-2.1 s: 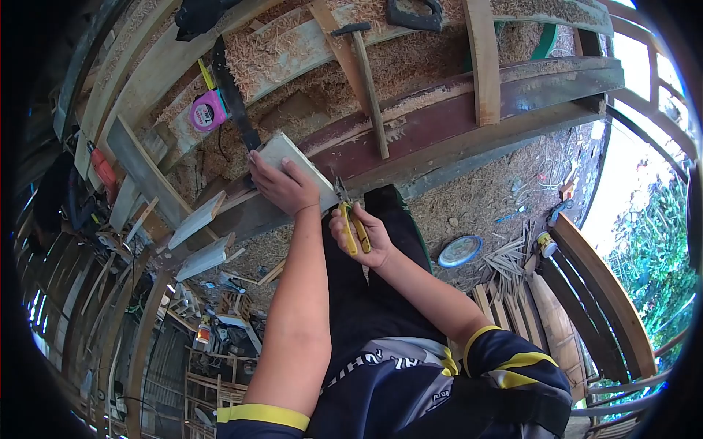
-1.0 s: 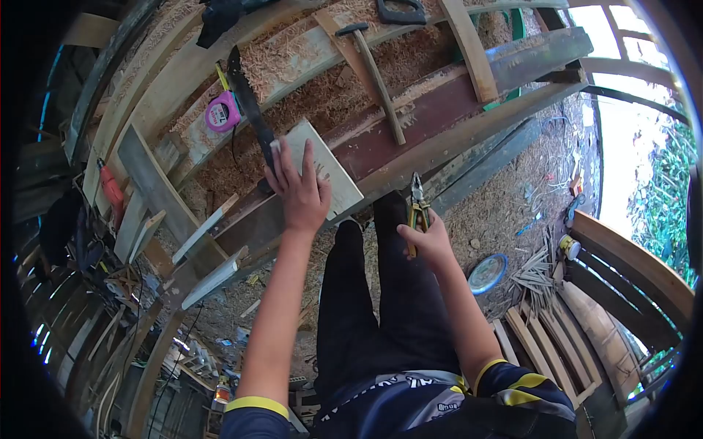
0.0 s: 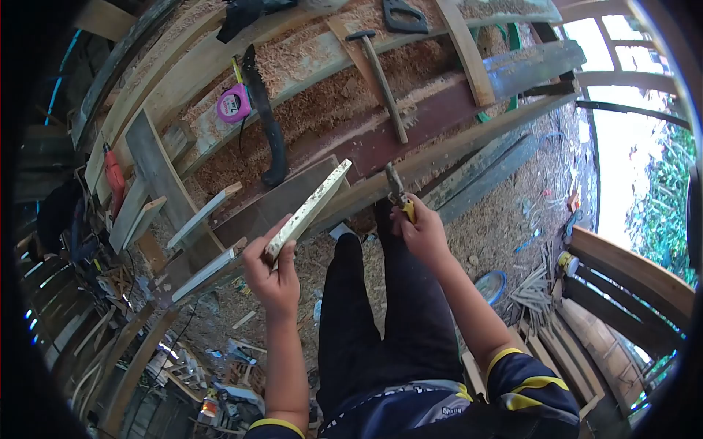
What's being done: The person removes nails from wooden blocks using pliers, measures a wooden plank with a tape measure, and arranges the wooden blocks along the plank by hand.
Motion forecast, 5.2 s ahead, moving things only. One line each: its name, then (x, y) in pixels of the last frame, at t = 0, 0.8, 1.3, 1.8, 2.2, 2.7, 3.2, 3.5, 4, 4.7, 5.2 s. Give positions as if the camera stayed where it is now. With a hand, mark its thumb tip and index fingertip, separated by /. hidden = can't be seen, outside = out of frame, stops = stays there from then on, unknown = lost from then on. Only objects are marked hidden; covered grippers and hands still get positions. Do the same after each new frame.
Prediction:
white wooden block: (311, 209) (303, 218) (305, 220) (294, 210) (293, 208) (284, 213) (319, 196) (337, 193) (336, 190) (279, 217) (333, 177)
yellow-handled pliers: (401, 195) (360, 178) (361, 198) (337, 205) (325, 205) (324, 214) (347, 203) (359, 206) (360, 198) (355, 195) (386, 174)
left hand: (291, 243)/(272, 240) (300, 245)/(279, 244) (302, 240)/(290, 224) (288, 219)/(271, 213) (287, 218)/(266, 218) (280, 226)/(253, 223) (313, 213)/(308, 181) (329, 206)/(328, 192) (332, 201)/(327, 186) (335, 194)/(322, 187) (338, 190)/(319, 186)
right hand: (396, 215)/(397, 196) (370, 196)/(374, 165) (356, 223)/(353, 203) (329, 219)/(342, 234) (308, 224)/(328, 237) (307, 231)/(327, 247) (334, 217)/(340, 231) (362, 218)/(355, 230) (347, 213)/(365, 229) (336, 214)/(353, 227) (373, 194)/(380, 189)

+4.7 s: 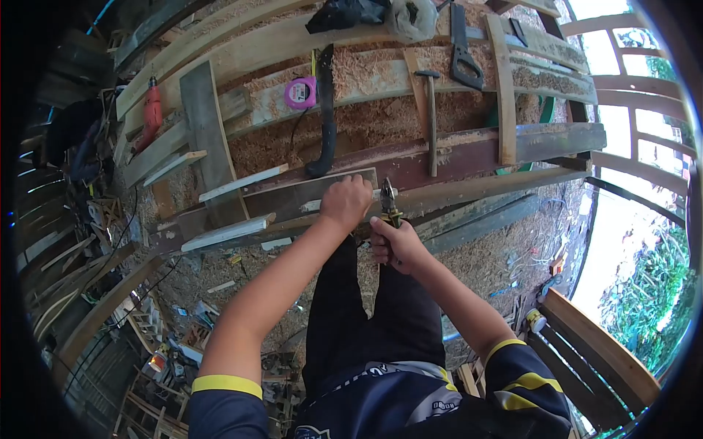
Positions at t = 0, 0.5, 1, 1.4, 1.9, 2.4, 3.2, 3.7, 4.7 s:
white wooden block: (315, 205) (372, 187) (339, 183) (330, 207) (331, 197) (329, 203) (322, 208) (321, 209) (332, 200)
yellow-handled pliers: (391, 209) (418, 199) (412, 202) (416, 201) (422, 210) (365, 234) (332, 225) (332, 230) (372, 198)
left hand: (368, 202)/(360, 192) (373, 199)/(358, 191) (344, 189)/(335, 151) (316, 186)/(327, 179) (314, 181)/(284, 186) (306, 193)/(295, 196) (296, 203)/(298, 203) (299, 202)/(294, 202) (301, 192)/(303, 198)
right hand: (372, 219)/(382, 233) (404, 212)/(409, 210) (406, 220)/(402, 206) (408, 219)/(403, 178) (418, 217)/(406, 189) (356, 248)/(345, 237) (332, 231)/(319, 238) (325, 237)/(324, 246) (355, 218)/(367, 215)

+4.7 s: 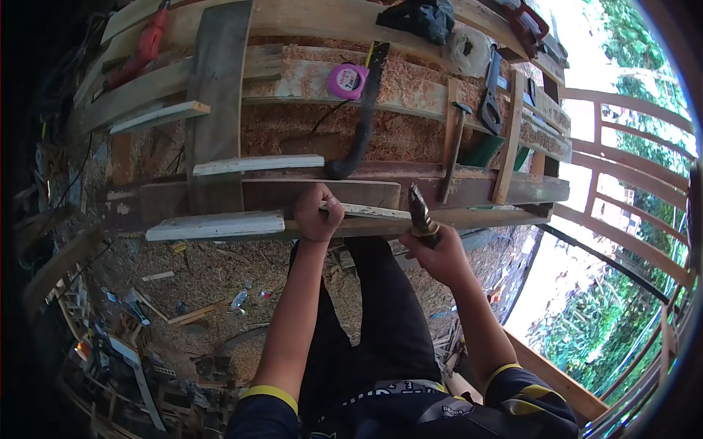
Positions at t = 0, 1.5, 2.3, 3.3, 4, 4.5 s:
yellow-handled pliers: (422, 218) (399, 236) (397, 228) (407, 242) (399, 230) (399, 228)
left hand: (335, 194)/(328, 201) (349, 228)/(353, 214) (354, 228)/(354, 213) (360, 223)/(356, 212) (358, 222)/(357, 210) (351, 224)/(358, 209)
right hand: (402, 237)/(408, 235) (403, 245)/(384, 253) (379, 243)/(386, 257) (406, 262)/(388, 250) (403, 255)/(375, 241) (400, 237)/(377, 243)

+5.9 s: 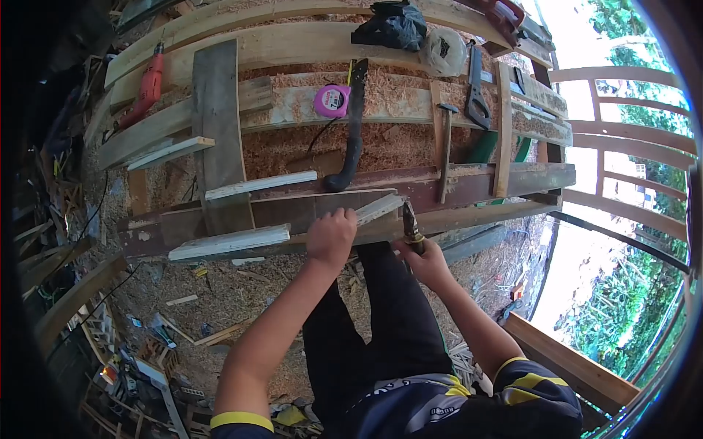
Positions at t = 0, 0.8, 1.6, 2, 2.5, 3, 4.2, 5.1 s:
yellow-handled pliers: (412, 230) (391, 228) (393, 225) (393, 224) (413, 213) (431, 209) (406, 216) (433, 209)
left hand: (344, 223)/(345, 222) (345, 229)/(346, 221) (346, 230)/(345, 221) (347, 229)/(344, 221) (354, 224)/(342, 220) (357, 224)/(344, 207) (356, 225)/(353, 214) (352, 227)/(342, 220)
right hand: (398, 245)/(398, 240) (395, 233)/(367, 237) (375, 238)/(382, 246) (377, 240)/(381, 248) (405, 229)/(412, 228) (428, 220)/(420, 207) (410, 226)/(390, 223) (423, 224)/(424, 226)

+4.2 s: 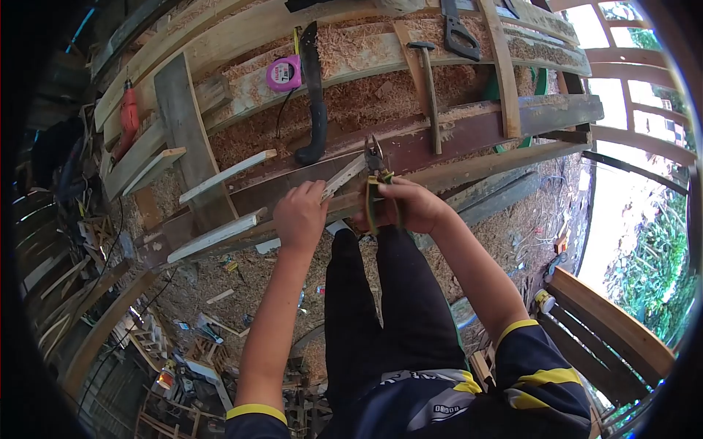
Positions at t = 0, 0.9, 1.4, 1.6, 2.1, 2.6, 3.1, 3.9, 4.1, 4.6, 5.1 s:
white wooden block: (342, 178) (342, 174) (343, 175) (342, 174) (341, 178) (341, 177) (338, 181) (344, 172) (343, 173) (339, 173) (277, 308)
yellow-handled pliers: (378, 177) (411, 163) (406, 176) (414, 167) (396, 177) (391, 170) (371, 175) (409, 138) (396, 120) (398, 119) (333, 303)
left hand: (329, 197)/(322, 185) (327, 198)/(313, 193) (328, 197)/(314, 192) (329, 196)/(315, 191) (327, 199)/(318, 192) (330, 196)/(319, 191) (331, 195)/(317, 193) (326, 197)/(312, 192) (325, 199)/(313, 194) (331, 194)/(316, 189) (275, 325)/(258, 313)
right hand: (382, 187)/(362, 188) (403, 182)/(408, 184) (397, 201)/(379, 168) (401, 195)/(385, 165) (399, 211)/(364, 197) (391, 179)/(370, 198) (364, 196)/(374, 198) (408, 169)/(400, 123) (413, 151)/(386, 111) (394, 135)/(394, 130) (352, 301)/(342, 279)

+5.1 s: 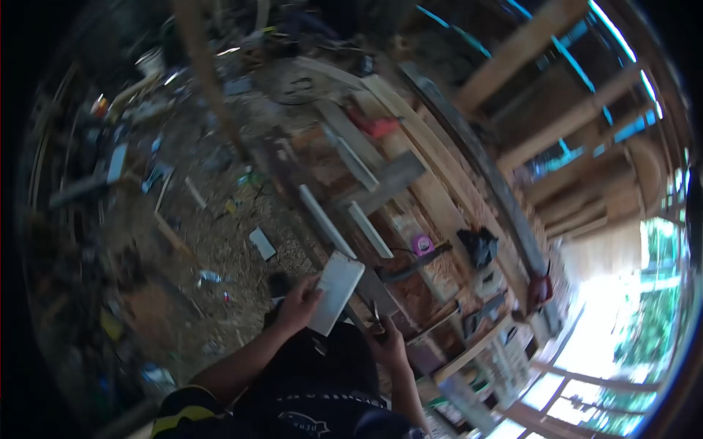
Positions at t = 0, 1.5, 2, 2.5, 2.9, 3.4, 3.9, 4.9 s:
white wooden block: (335, 292) (168, 242) (266, 168) (282, 133) (285, 130) (271, 165) (279, 209) (311, 338)
yellow-handled pliers: (377, 322) (178, 223) (315, 136) (337, 103) (370, 94) stops
left hand: (322, 292)/(318, 278) (151, 192)/(157, 190) (258, 143)/(267, 152) (292, 136)/(272, 122) (294, 136)/(277, 117) (268, 152)/(270, 148) (248, 214)/(267, 193) (280, 291)/(296, 299)
right hand: (368, 330)/(376, 321) (164, 237)/(177, 221) (301, 137)/(311, 135) (329, 106)/(342, 109) (357, 107)/(367, 98) (285, 137)/(295, 134) (284, 228)/(289, 221) (295, 354)/(342, 372)

